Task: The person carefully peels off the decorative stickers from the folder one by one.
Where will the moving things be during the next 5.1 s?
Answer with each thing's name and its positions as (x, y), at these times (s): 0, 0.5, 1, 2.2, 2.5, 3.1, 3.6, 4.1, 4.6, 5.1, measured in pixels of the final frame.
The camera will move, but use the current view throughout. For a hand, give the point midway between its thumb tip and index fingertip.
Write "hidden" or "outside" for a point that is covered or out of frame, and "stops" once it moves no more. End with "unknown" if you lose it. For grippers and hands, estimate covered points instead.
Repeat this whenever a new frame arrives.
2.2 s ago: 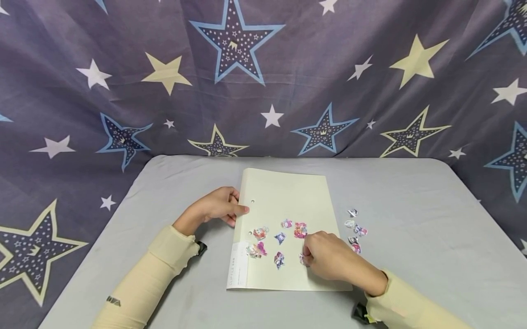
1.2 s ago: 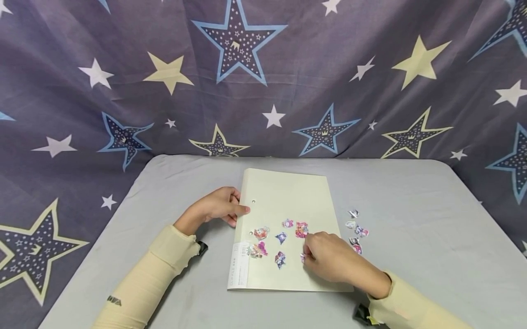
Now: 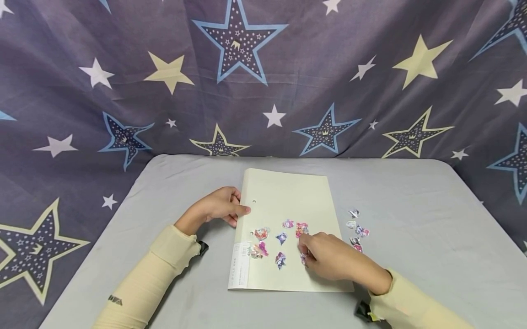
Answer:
round lilac and pink sticker: (304, 260) (303, 260) (308, 260) (356, 216) (361, 219) (364, 219) stops
right hand: (300, 255) (301, 256) (307, 255) (355, 218) (360, 217) (362, 218) (351, 220) (325, 223) (304, 234) (280, 247)

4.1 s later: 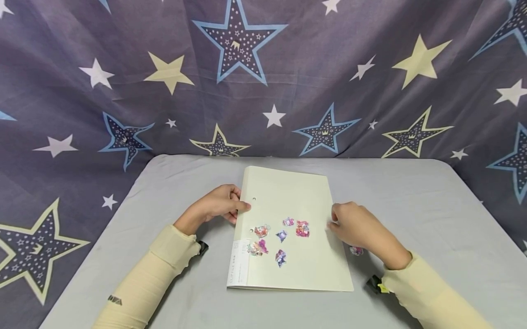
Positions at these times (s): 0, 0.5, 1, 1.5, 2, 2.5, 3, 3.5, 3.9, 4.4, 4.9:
dark purple oblong sticker: (281, 258) (281, 258) (281, 258) (281, 258) (281, 261) (281, 261) (282, 260) (286, 255) (293, 247) (319, 221) (347, 208)
right hand: (325, 223) (304, 234) (280, 247) (273, 256) (275, 258) (275, 257) (278, 255) (285, 249) (293, 241) (318, 219) (346, 205)

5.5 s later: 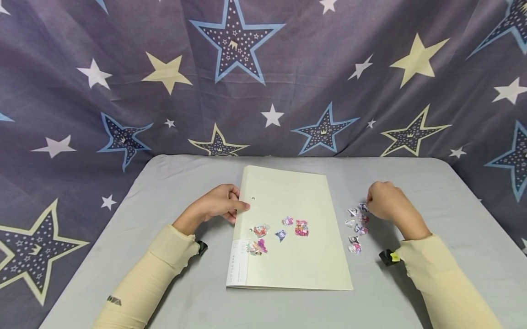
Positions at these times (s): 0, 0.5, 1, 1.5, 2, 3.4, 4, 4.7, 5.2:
square red-pink sticker: (301, 228) (301, 228) (301, 228) (301, 228) (301, 228) (300, 227) (301, 225) (302, 222) (316, 214)
right hand: (363, 205) (364, 206) (357, 205) (331, 210) (309, 224) (299, 230) (302, 226) (303, 219) (315, 210)

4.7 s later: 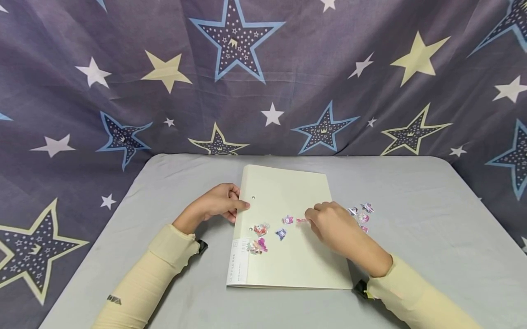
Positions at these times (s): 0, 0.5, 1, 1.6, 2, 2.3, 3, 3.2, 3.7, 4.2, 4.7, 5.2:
square red-pink sticker: (302, 221) (316, 213) (345, 203) (371, 209) (374, 222) (377, 233) (378, 231) stops
right hand: (303, 219) (315, 209) (347, 201) (369, 207) (369, 214) (369, 223) (349, 217) (340, 216) (321, 217) (311, 221) (288, 219) (281, 219)

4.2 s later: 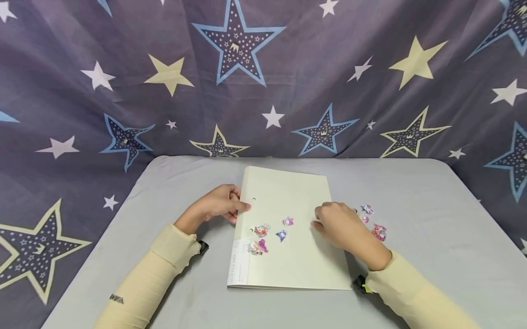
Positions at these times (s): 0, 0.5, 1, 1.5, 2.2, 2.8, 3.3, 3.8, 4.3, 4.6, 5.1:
right hand: (311, 222) (288, 220) (281, 220) (283, 221) (281, 223) (280, 223) (281, 221) (282, 221) stops

